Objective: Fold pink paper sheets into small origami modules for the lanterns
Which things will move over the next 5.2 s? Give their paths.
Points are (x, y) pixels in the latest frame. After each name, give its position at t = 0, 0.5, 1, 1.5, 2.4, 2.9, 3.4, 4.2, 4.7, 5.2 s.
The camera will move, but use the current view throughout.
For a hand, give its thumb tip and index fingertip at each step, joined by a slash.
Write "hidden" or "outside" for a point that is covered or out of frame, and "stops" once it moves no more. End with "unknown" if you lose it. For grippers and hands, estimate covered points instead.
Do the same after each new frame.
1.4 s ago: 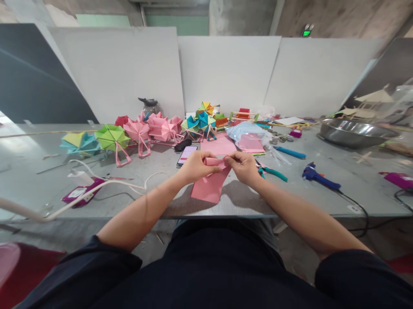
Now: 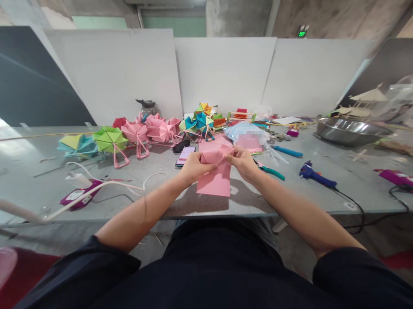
creased pink origami paper: (216, 170) (218, 170) (215, 174) (218, 175) (216, 177) (225, 158) (217, 156) (217, 158) (216, 159) (214, 181)
left hand: (220, 168)/(215, 166) (221, 169)/(217, 167) (218, 172)/(214, 170) (218, 176)/(218, 169) (217, 177)/(217, 163) (209, 164)/(211, 146) (215, 161)/(210, 156) (212, 166)/(210, 161) unknown
right hand: (219, 156)/(222, 156) (224, 150)/(226, 155) (225, 152)/(229, 156) (221, 155)/(228, 161) (221, 168)/(221, 160) (221, 163)/(220, 158) (233, 142)/(227, 147) (230, 149)/(230, 144) (228, 153)/(230, 154) (218, 177)/(228, 178)

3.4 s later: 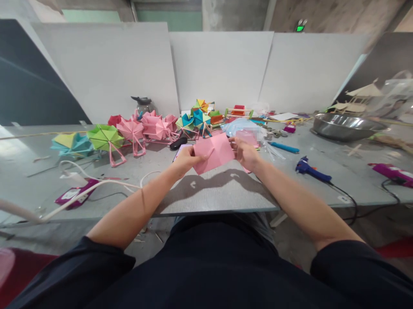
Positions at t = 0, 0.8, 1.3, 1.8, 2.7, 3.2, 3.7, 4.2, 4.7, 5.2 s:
creased pink origami paper: (214, 153) (214, 155) (213, 156) (211, 178) (210, 184) (212, 187) (213, 187) (213, 188) (210, 189) (214, 189)
right hand: (229, 139)/(223, 144) (227, 146)/(227, 141) (225, 150)/(227, 151) (215, 174)/(225, 174) (220, 197)/(225, 195) (221, 201)/(224, 201) (223, 199)/(227, 199) (224, 197)/(222, 197) (220, 193)/(219, 198) (217, 193)/(219, 195)

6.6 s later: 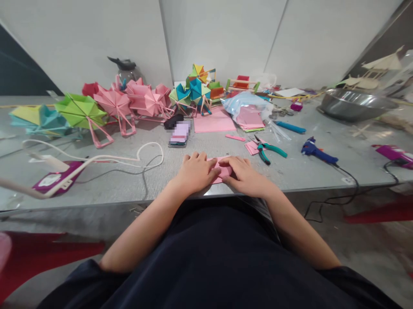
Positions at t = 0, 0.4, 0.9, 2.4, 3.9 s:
creased pink origami paper: (221, 170) (219, 170) (221, 167) (215, 167) (210, 169)
left hand: (219, 168)/(216, 162) (220, 169)/(215, 161) (223, 169)/(215, 163) (225, 199)/(224, 177) (222, 198)/(224, 176)
right hand: (220, 176)/(217, 167) (223, 173)/(216, 165) (229, 173)/(227, 164) (231, 184)/(222, 182) (216, 177)/(213, 160)

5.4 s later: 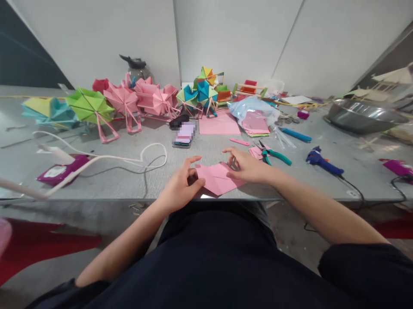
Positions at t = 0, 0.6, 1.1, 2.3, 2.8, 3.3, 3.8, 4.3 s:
left hand: (203, 180)/(200, 157) (211, 191)/(214, 189) (209, 190)/(212, 187) (209, 194)/(214, 169) (210, 196)/(211, 184) (197, 181)/(200, 183) (195, 182)/(198, 186) (198, 181)/(204, 184)
right hand: (227, 174)/(221, 156) (230, 206)/(218, 196) (221, 217)/(210, 195) (219, 223)/(210, 193) (223, 220)/(213, 196) (221, 222)/(210, 191) (214, 218)/(208, 188) (216, 214)/(210, 188)

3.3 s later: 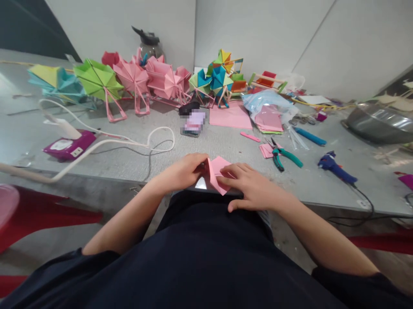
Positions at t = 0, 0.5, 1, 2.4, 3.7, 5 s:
left hand: (203, 171)/(206, 174) (201, 172)/(204, 176) (204, 171)/(210, 175) (210, 169)/(212, 170) (204, 198)/(219, 180) (211, 193)/(220, 174)
right hand: (225, 215)/(215, 183) (217, 209)/(213, 180) (221, 206)/(215, 180) (217, 186)/(220, 184) (230, 190)/(224, 177) (228, 193)/(222, 183)

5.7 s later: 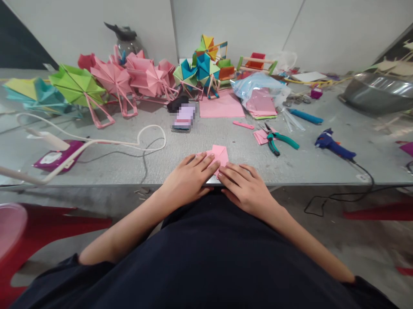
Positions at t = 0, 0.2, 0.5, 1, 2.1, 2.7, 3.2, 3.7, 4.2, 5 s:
creased pink origami paper: (217, 160) (215, 157) (214, 157) (213, 170) (214, 137) (216, 141) (220, 142) (219, 145) (220, 144) (222, 138)
left hand: (210, 186)/(217, 163) (210, 185)/(217, 161) (209, 187)/(220, 164) (208, 178)/(210, 177) (217, 131)/(218, 130) (218, 133)/(216, 133) (223, 131)/(218, 134) (223, 131)/(219, 136) (227, 126)/(218, 135) (224, 133)/(220, 132)
right hand: (224, 188)/(214, 177) (223, 187)/(216, 177) (224, 184)/(219, 173) (229, 178)/(226, 183) (225, 127)/(228, 131) (226, 125)/(230, 129) (227, 122)/(228, 127) (224, 125)/(225, 129) (220, 124)/(224, 123) (221, 124)/(225, 127)

